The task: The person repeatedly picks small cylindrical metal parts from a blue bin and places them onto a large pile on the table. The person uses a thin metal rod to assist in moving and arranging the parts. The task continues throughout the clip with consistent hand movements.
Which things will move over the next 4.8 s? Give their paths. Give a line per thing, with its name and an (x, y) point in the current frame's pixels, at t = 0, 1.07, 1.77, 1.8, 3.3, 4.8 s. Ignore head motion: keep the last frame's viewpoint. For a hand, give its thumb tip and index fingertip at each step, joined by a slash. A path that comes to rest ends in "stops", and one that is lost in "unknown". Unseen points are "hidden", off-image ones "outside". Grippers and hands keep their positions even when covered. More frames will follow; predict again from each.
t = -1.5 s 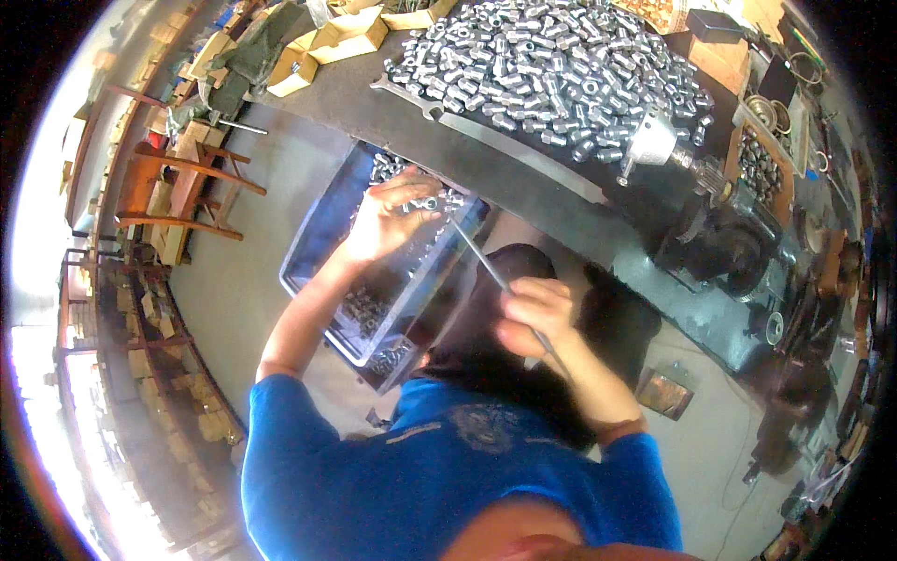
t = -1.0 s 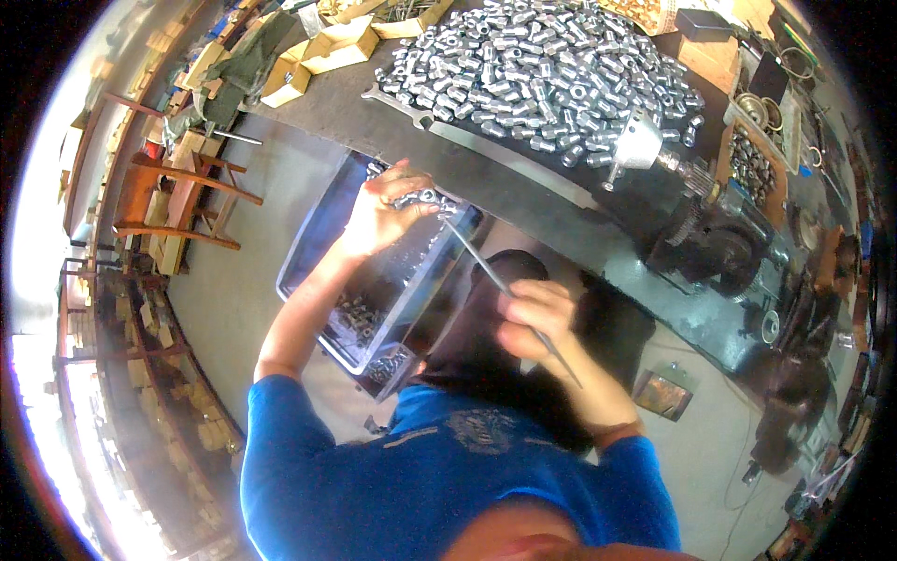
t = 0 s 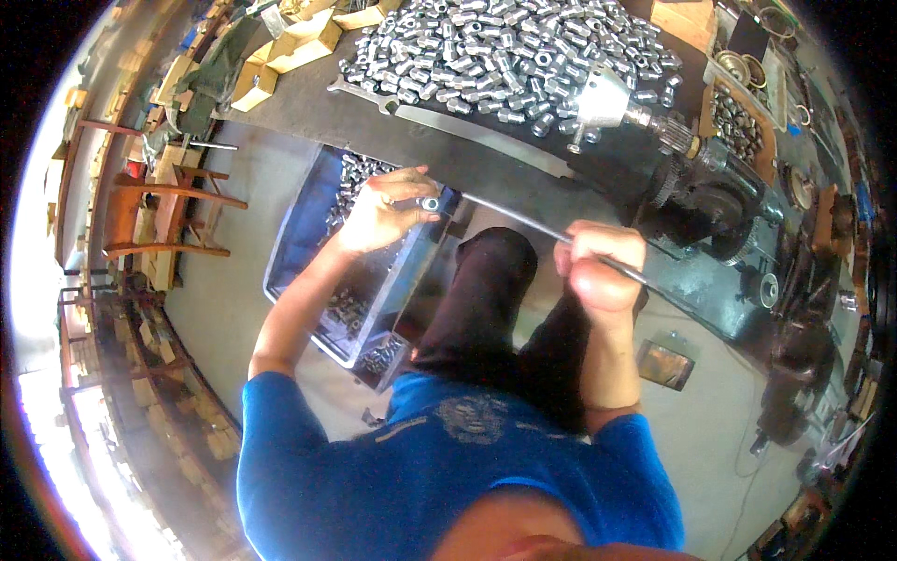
thin metal rod (round file): (586, 248) (524, 271) (500, 277) (501, 276) (488, 260) (506, 262)
small silver metal fittings: (428, 203) (441, 216) (390, 174) (391, 173) hidden hidden
left hand: (431, 218)/(438, 195) (435, 224)/(448, 207) (405, 184)/(404, 162) (406, 181)/(405, 159) (315, 296)/(314, 291) (422, 246)/(424, 229)
right hand: (572, 274)/(586, 275) (482, 296)/(513, 282) (481, 305)/(511, 296) (481, 305)/(511, 295) (478, 277)/(491, 274) (495, 284)/(507, 280)

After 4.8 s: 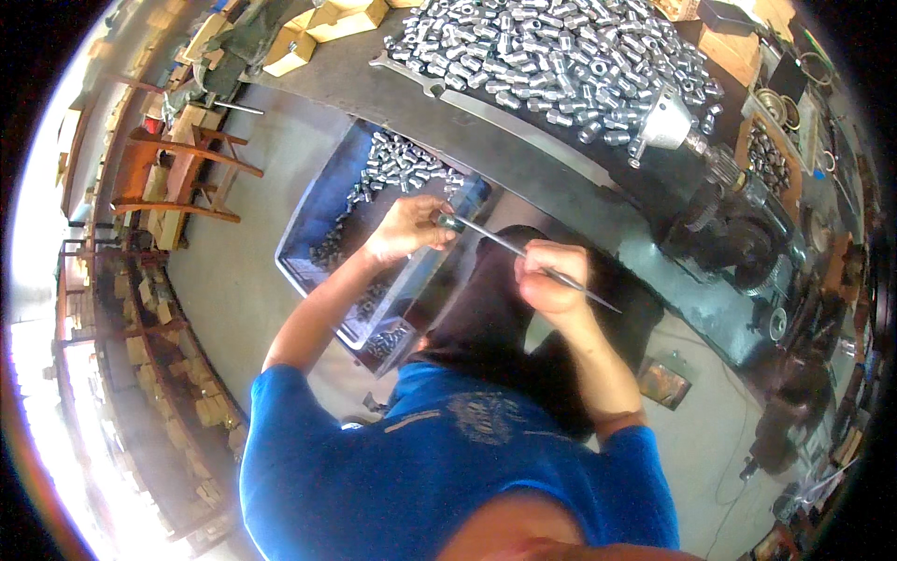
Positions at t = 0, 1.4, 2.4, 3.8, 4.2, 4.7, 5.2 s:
thin metal rod (round file): (538, 262) (519, 266) (510, 259) (507, 287) (507, 266) stops
small silver metal fittings: (448, 222) (432, 96) hidden hidden hidden hidden hidden
small silver metal fittings: hidden hidden hidden (434, 223) (411, 37) hidden hidden
left hand: (451, 234)/(454, 218) (442, 107)/(434, 88) (327, 265)/(328, 260) (435, 233)/(443, 218) (432, 39)/(421, 20) (337, 214)/(340, 195) (341, 261)/(335, 257)
right hand: (525, 283)/(537, 281) (503, 281)/(525, 280) (496, 280)/(516, 278) (489, 311)/(511, 297) (494, 285)/(513, 283) stops

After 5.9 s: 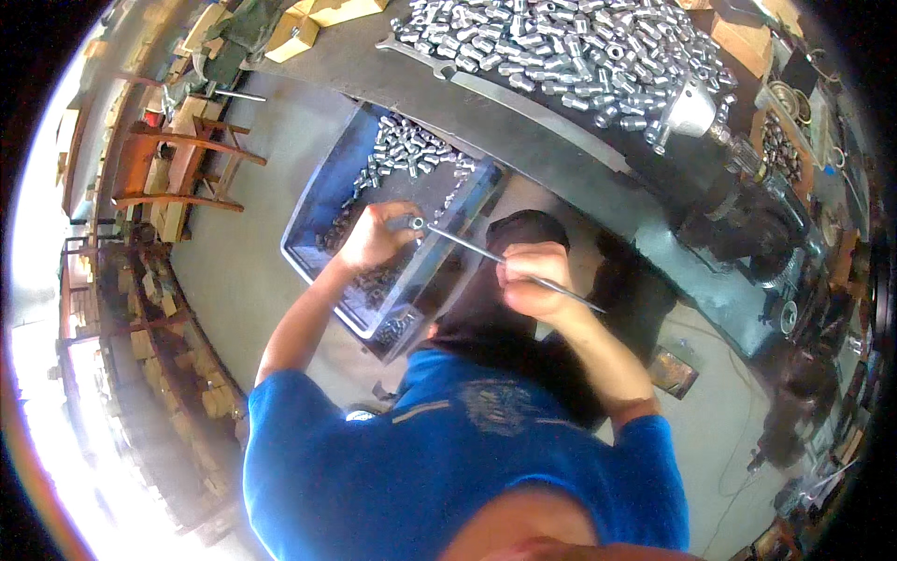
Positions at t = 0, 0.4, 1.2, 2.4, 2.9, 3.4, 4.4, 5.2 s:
thin metal rod (round file): (514, 266) (527, 257) (553, 267) (546, 239) (543, 238) (545, 237) (543, 238) (543, 259)
small silver metal fittings: (409, 223) (434, 238) (435, 212) (417, 113) hidden hidden hidden hidden
left hand: (417, 235)/(418, 221) (444, 251)/(450, 234) (445, 226)/(449, 210) (429, 121)/(430, 101) (384, 72)/(373, 52) (327, 250)/(329, 244) (343, 237)/(333, 232) (430, 216)/(436, 196)
right hand: (507, 292)/(523, 286) (511, 278)/(523, 273) (535, 293)/(564, 286) (537, 255)/(548, 257) (532, 256)/(540, 256) (535, 255)/(543, 255) (528, 255)/(538, 255) (533, 289)/(552, 280)

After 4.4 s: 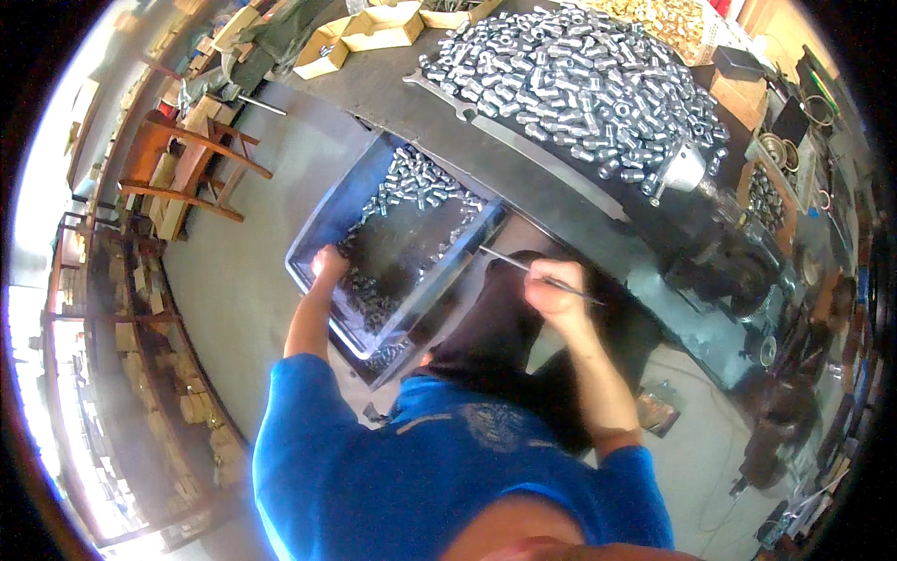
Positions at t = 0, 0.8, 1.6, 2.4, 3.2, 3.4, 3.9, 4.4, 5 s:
thin metal rod (round file): (542, 276) (544, 294) (539, 297) (540, 289) (535, 283) (534, 284) (531, 288) (534, 295) (562, 295)
small silver metal fittings: hidden (441, 237) (435, 205) hidden hidden hidden hidden hidden hidden
small silver metal fittings: hidden hidden hidden hidden hidden hidden (409, 238) (435, 248) (479, 266)
left hand: (343, 260)/(333, 254) (438, 248)/(446, 229) (441, 216)/(445, 201) (402, 132)/(396, 108) (332, 266)/(333, 261) (329, 266)/(329, 261) (405, 233)/(414, 228) (436, 259)/(445, 241) (481, 275)/(488, 260)
right hand: (528, 290)/(537, 292) (533, 321)/(551, 314) (524, 320)/(543, 313) (528, 301)/(535, 304) (521, 300)/(537, 300) (520, 298)/(536, 298) (513, 304)/(530, 303) (525, 318)/(537, 315) (533, 311)/(550, 309)

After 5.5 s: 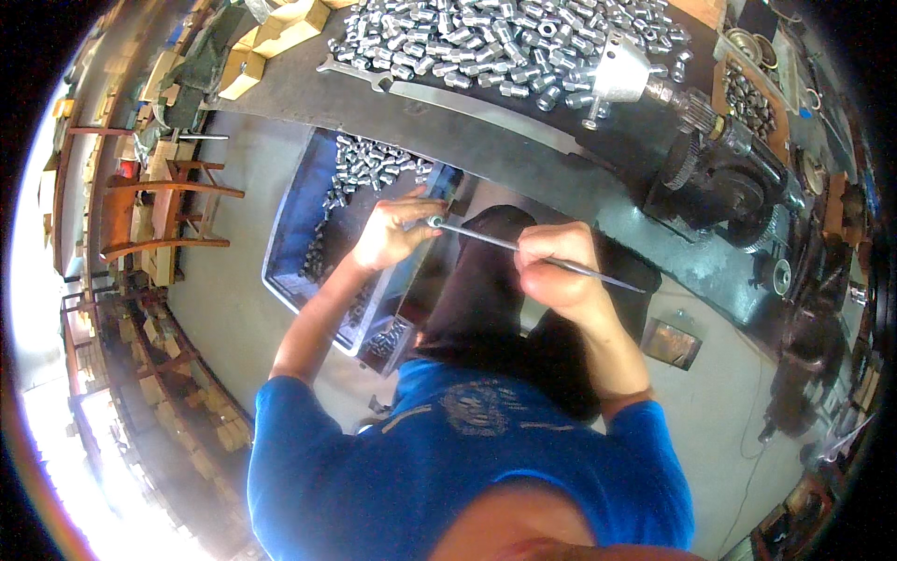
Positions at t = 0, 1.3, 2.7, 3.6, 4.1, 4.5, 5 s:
thin metal rod (round file): (544, 257) (553, 235) (566, 233) (543, 280) (538, 255) (512, 263) (529, 249)
small silver metal fittings: (433, 222) (415, 207) (453, 258) (439, 230) (420, 219) (448, 232) (430, 224)
left hand: (437, 233)/(444, 213) (425, 216)/(430, 199) (453, 275)/(474, 252) (447, 240)/(456, 219) (427, 232)/(434, 210) (454, 241)/(467, 224) (433, 234)/(439, 216)
right hand: (523, 282)/(543, 271) (541, 261)/(559, 260) (561, 254)/(573, 256) (508, 307)/(539, 287) (519, 285)/(538, 275) (475, 278)/(504, 268) (507, 276)/(526, 265)

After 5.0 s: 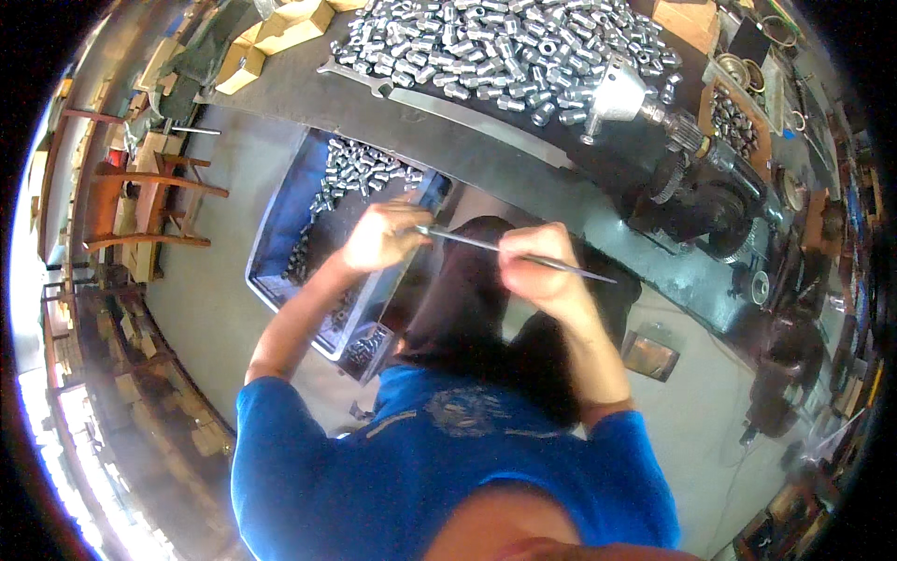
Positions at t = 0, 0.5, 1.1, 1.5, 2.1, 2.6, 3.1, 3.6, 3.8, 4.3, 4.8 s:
thin metal rod (round file): (521, 255) (505, 238) (485, 231) (536, 235) (508, 233) (511, 230) (513, 227) (508, 231) (505, 232) (513, 234) (499, 236)
small silver metal fittings: (422, 230) (416, 224) (396, 222) (376, 198) (367, 155) (373, 151) (362, 7) hidden hidden hidden hidden
left hand: (424, 240)/(431, 222) (421, 235)/(423, 215) (407, 230)/(406, 211) (387, 204)/(389, 188) (392, 166)/(381, 140) (397, 160)/(386, 138) (380, 7)/(372, 12) (296, 197)/(293, 182) (288, 263)/(288, 255) (306, 264)/(300, 258) (300, 245)/(298, 243)
right hand: (500, 280)/(517, 272) (479, 256)/(498, 256) (465, 247)/(479, 251) (519, 254)/(533, 257) (496, 249)/(504, 254) (500, 245)/(509, 250) (499, 236)/(506, 245) (500, 245)/(501, 253) (496, 246)/(500, 252) (502, 246)/(506, 252) (486, 254)/(498, 256)

